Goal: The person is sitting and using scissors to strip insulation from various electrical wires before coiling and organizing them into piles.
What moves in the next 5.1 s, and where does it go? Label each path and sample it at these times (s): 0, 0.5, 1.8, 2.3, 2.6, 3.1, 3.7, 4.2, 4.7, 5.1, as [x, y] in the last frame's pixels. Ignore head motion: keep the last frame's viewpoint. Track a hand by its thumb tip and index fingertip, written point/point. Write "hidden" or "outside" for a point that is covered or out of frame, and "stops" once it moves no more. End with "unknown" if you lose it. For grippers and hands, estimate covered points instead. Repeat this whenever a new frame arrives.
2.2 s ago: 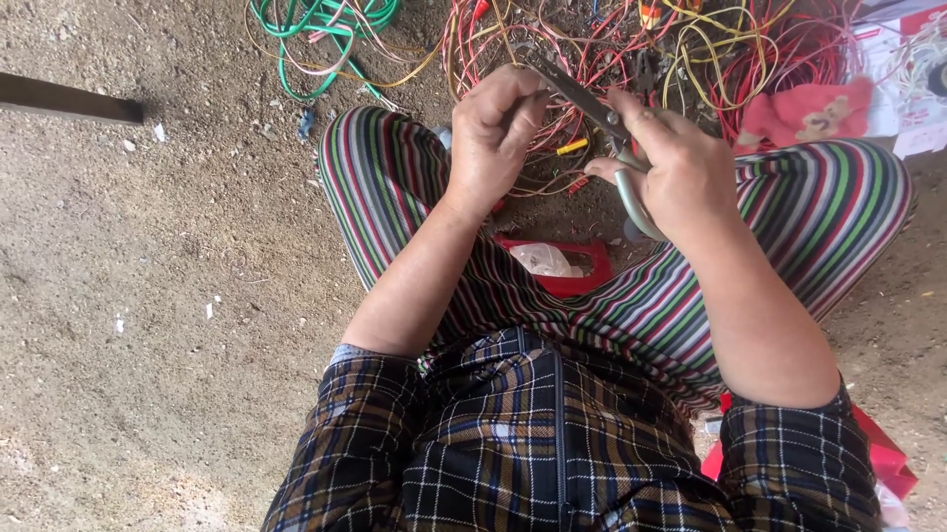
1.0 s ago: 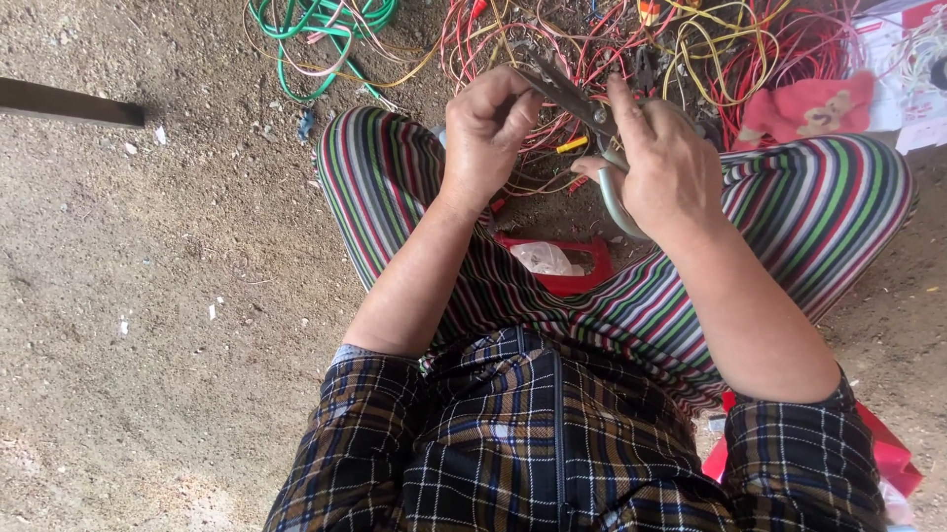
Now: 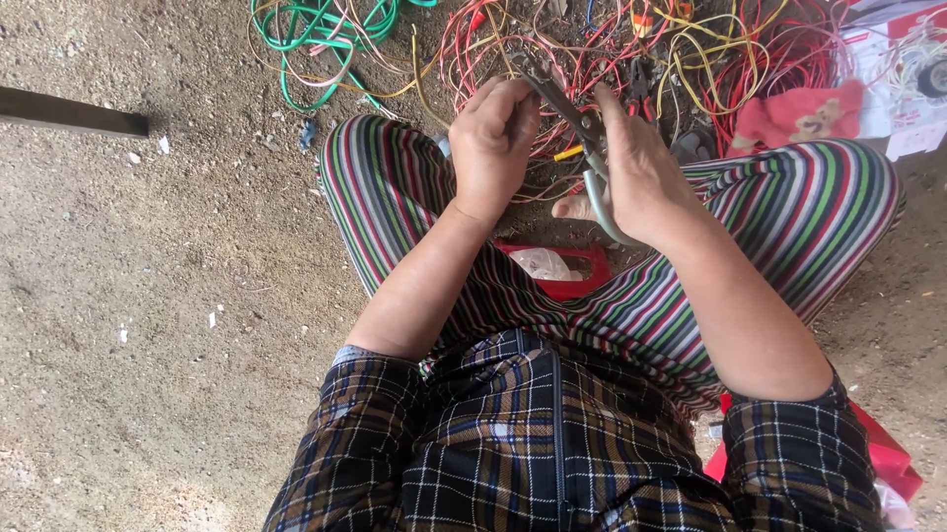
large scissors with grey-green handles: [590, 143] [591, 144] [588, 113] [596, 128] [591, 137] [598, 149] [594, 124] [593, 128] [586, 154] [605, 157]
thin yellowish-tan wire: [436, 115] [443, 113] [503, 53] [507, 59] [500, 60] [515, 57] [505, 55] [507, 57] [510, 56] [517, 61]
left hand: [529, 96]/[533, 92] [543, 94]/[543, 94] [525, 88]/[541, 86] [531, 100]/[546, 105] [522, 98]/[538, 111] [534, 96]/[551, 95] [521, 92]/[536, 72] [528, 97]/[541, 104] [522, 97]/[535, 104] [535, 103]/[556, 102]
right hand: [557, 213]/[604, 81] [549, 200]/[589, 104] [555, 188]/[613, 69] [562, 160]/[606, 80] [559, 164]/[603, 101] [567, 163]/[592, 145] [558, 187]/[605, 75] [560, 175]/[599, 92] [560, 169]/[591, 132] [584, 170]/[574, 171]

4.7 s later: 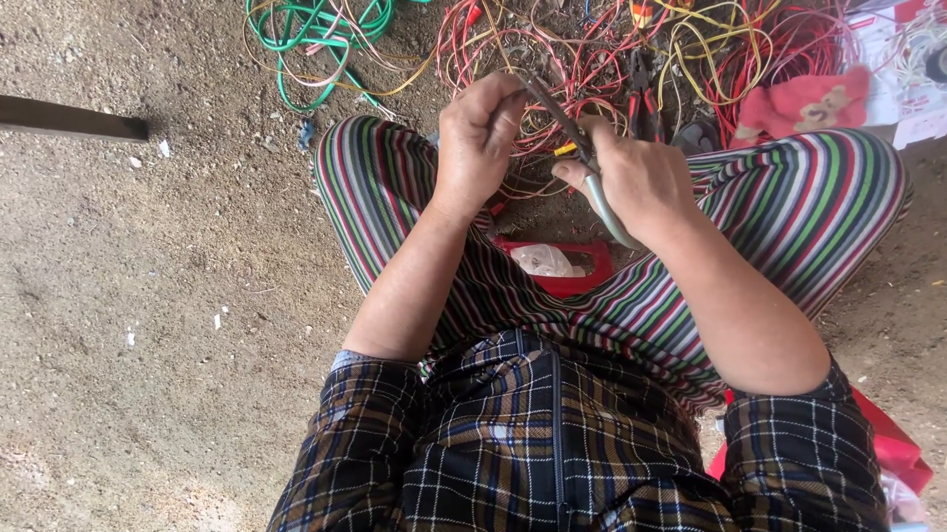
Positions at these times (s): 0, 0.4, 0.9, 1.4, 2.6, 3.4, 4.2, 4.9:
large scissors with grey-green handles: [583, 151] [602, 154] [589, 127] [530, 200] [530, 140] [594, 119] [599, 97] [570, 109]
thin yellowish-tan wire: [502, 53] [508, 59] [497, 51] [494, 52] [428, 68] [474, 77] [522, 29] [484, 32]
left hand: [515, 95]/[528, 102] [528, 101]/[549, 99] [516, 93]/[534, 88] [516, 87]/[530, 85] [487, 70]/[494, 89] [473, 105]/[492, 103] [526, 46]/[538, 40] [510, 62]/[528, 69]
right hand: [557, 166]/[588, 128] [580, 167]/[571, 169] [554, 183]/[606, 87] [538, 167]/[534, 155] [713, 133]/[750, 86] [607, 136]/[600, 51] [559, 170]/[609, 47] [544, 159]/[590, 40]

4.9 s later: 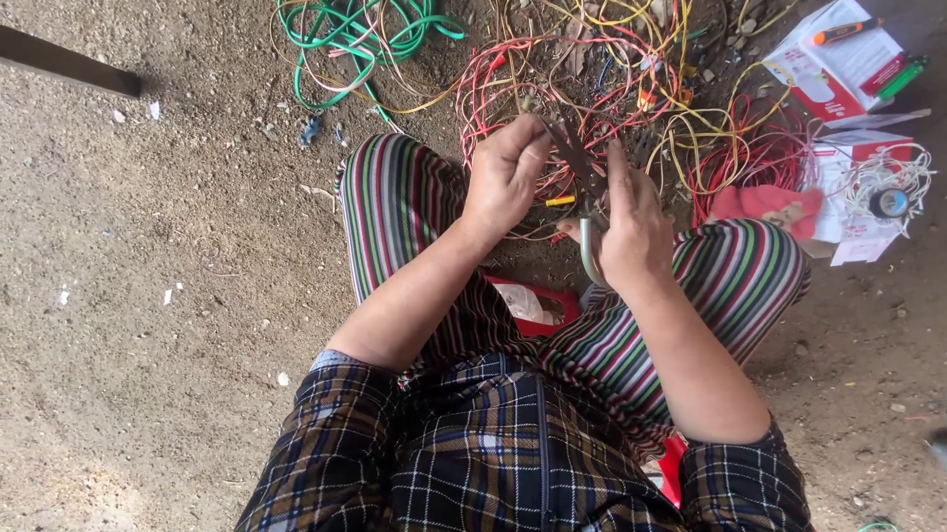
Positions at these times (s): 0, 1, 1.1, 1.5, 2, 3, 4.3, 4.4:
large scissors with grey-green handles: [587, 189] [594, 195] [616, 184] [602, 183] [593, 179] [595, 201] stops
left hand: [546, 139]/[559, 148] [549, 162]/[561, 167] [545, 149]/[563, 157] [548, 143]/[566, 150] [538, 143]/[552, 151] [544, 144]/[557, 155] [548, 151]/[570, 165] [549, 156]/[558, 173]
right hand: [554, 224]/[618, 138] [569, 222]/[610, 152] [585, 210]/[629, 144] [568, 216]/[625, 140] [564, 206]/[612, 145] [574, 224]/[583, 176] [569, 244]/[616, 161] [567, 249]/[600, 168]

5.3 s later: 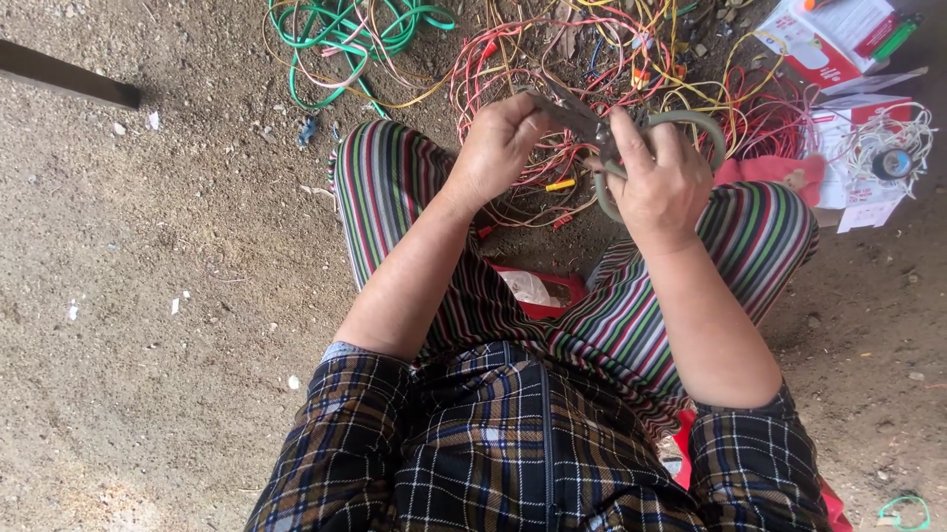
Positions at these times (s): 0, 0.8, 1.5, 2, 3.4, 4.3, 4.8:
large scissors with grey-green handles: [604, 137] [603, 151] [596, 165] [610, 163] [612, 143] [613, 165] [601, 153]
thin yellowish-tan wire: [513, 81] [519, 102] [544, 90] [546, 130] [554, 95] [560, 114] [543, 89]
left hand: [543, 113]/[561, 118] [529, 97]/[538, 98] [543, 95]/[540, 87] [537, 104]/[548, 121] [540, 101]/[545, 111] [555, 121]/[549, 132] [525, 102]/[537, 85]
right hand: [589, 143]/[617, 113] [613, 143]/[582, 136] [569, 195]/[582, 140] [588, 187]/[592, 145] [578, 169]/[622, 106] [593, 167]/[594, 127] [576, 179]/[602, 119]

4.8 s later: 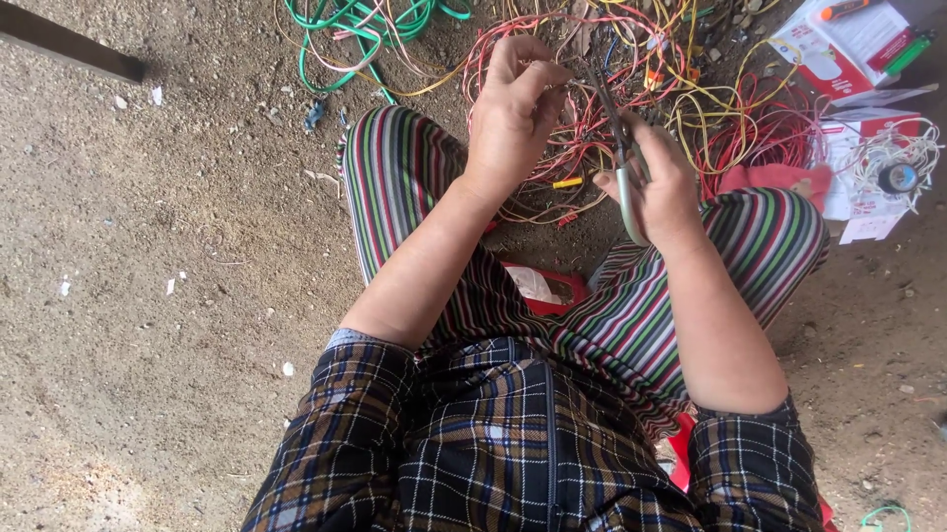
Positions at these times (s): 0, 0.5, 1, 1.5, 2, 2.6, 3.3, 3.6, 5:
large scissors with grey-green handles: [621, 149] [626, 155] [623, 147] [621, 145] [625, 138] [623, 141] [614, 161] stops
thin yellowish-tan wire: [570, 80] [573, 81] [535, 152] [529, 154] [524, 162] [529, 74] [531, 71] [530, 72] [551, 72]
left hand: [550, 92]/[565, 75] [555, 78]/[558, 65] [569, 92]/[581, 84] [565, 99]/[577, 94] [563, 100]/[576, 97] [563, 109]/[566, 122] [546, 108]/[567, 115] [552, 104]/[576, 106] [565, 102]/[575, 117]
right hand: [594, 175]/[624, 115] [598, 183]/[631, 121] [589, 177]/[637, 117] [595, 165]/[634, 113] [615, 148]/[640, 105] [601, 157]/[635, 110] [594, 191]/[616, 135] [591, 198]/[604, 140] [585, 178]/[612, 141]

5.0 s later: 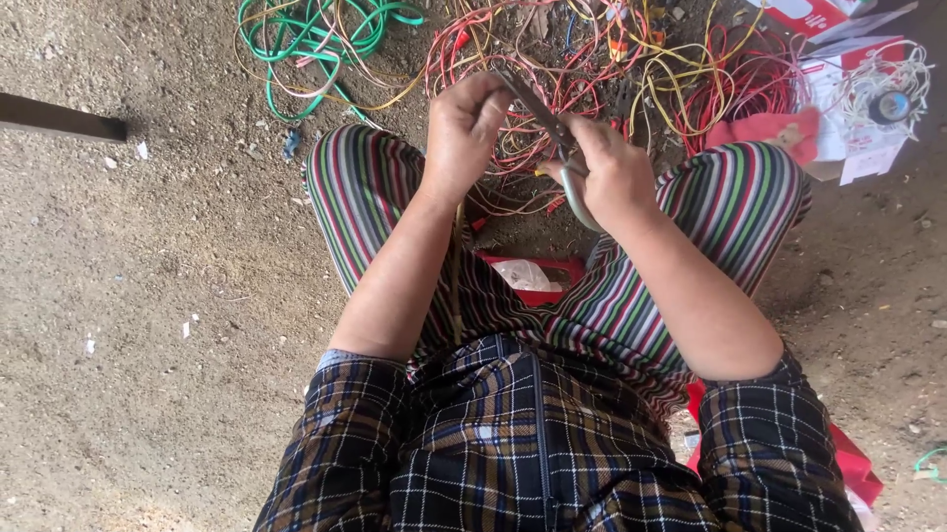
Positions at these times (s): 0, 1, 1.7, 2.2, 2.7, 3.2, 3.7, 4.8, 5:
large scissors with grey-green handles: [564, 148] [561, 141] [557, 139] [565, 138] [561, 144] [585, 117] [583, 123] [564, 134] [562, 133]
thin yellowish-tan wire: [479, 65] [486, 89] [470, 70] [476, 79] [466, 82] [473, 74] [484, 78] [460, 61] [456, 68]
left hand: [500, 91]/[513, 105] [536, 119]/[540, 122] [506, 93]/[518, 99] [521, 109]/[524, 125] [513, 108]/[521, 126] [515, 102]/[526, 104] [535, 103]/[551, 99] [502, 90]/[507, 76] [502, 98]/[507, 87]
right hand: [540, 164]/[560, 122] [533, 193]/[562, 97] [523, 201]/[557, 105] [533, 167]/[570, 112] [528, 159]/[564, 122] [553, 143]/[565, 118] [560, 155]/[568, 114] [550, 160]/[570, 113] [551, 159]/[565, 115]

